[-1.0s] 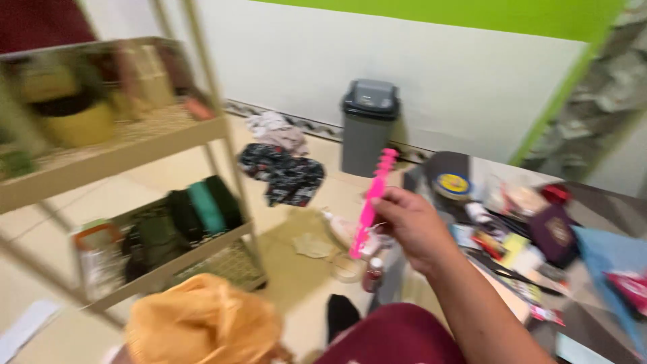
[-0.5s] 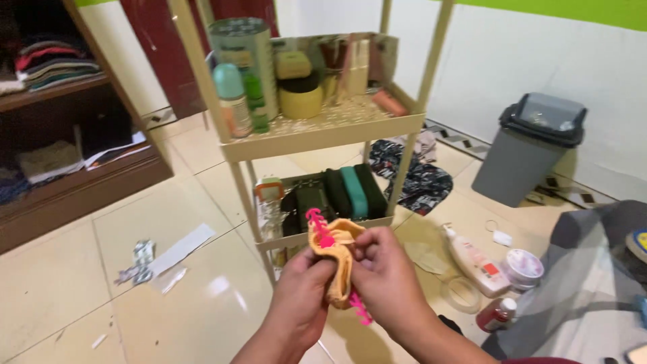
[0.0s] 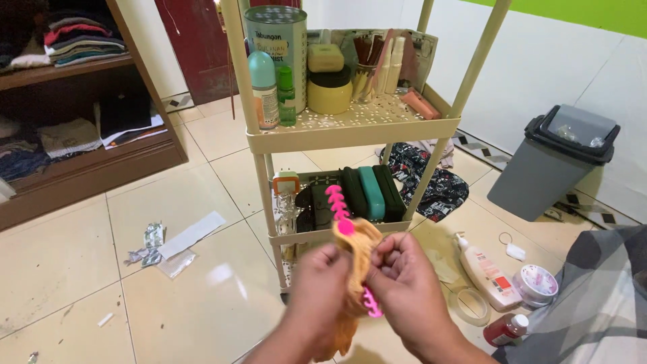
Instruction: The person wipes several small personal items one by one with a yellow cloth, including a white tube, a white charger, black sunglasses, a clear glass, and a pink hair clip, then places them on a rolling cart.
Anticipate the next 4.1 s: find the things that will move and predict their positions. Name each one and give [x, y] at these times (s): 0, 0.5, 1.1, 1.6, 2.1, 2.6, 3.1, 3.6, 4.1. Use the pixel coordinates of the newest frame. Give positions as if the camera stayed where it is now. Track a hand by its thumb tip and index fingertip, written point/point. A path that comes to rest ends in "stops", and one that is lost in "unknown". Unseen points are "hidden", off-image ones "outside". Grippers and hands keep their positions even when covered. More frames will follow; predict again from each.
pink plastic strap clip: [353, 251] [345, 267] [411, 255] [418, 250] [444, 240] [428, 257] [443, 245] [436, 259] [380, 276]
yellow cloth: [354, 278] [353, 267] [394, 317] [384, 310] [384, 313] [398, 317] [391, 320] [353, 302] [364, 298]
left hand: [344, 251]/[359, 253] [342, 251]/[359, 246] [390, 286]/[392, 300] [378, 276]/[394, 284] [376, 275]/[399, 281] [394, 287]/[412, 295] [380, 285]/[397, 292] [345, 258]/[366, 267] [366, 277]/[378, 277]
right hand: [360, 269]/[374, 258] [361, 281]/[373, 270] [433, 227]/[421, 230] [411, 250]/[406, 254] [435, 237]/[429, 245] [417, 256]/[413, 263] [436, 240]/[433, 248] [424, 252]/[414, 264] [382, 289]/[382, 316]

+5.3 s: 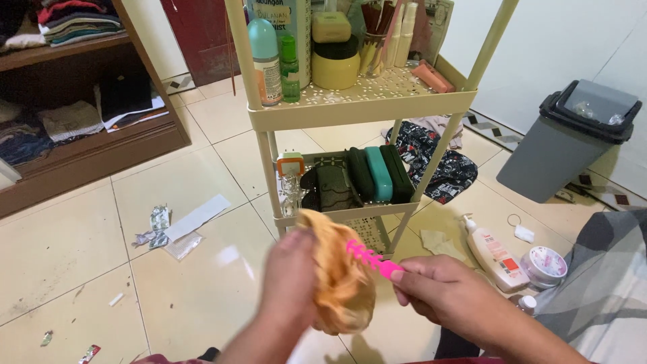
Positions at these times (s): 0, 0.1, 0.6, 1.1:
pink plastic strap clip: [394, 271] [406, 256] [432, 222] [397, 223]
yellow cloth: [338, 275] [313, 264] [371, 322] [382, 322]
left hand: [311, 228]/[328, 230] [281, 213]/[302, 216] [362, 297]/[379, 302] [380, 309]/[394, 313]
right hand: [397, 272]/[407, 302] [407, 263]/[412, 292] [430, 229]/[425, 226] [402, 226]/[405, 224]

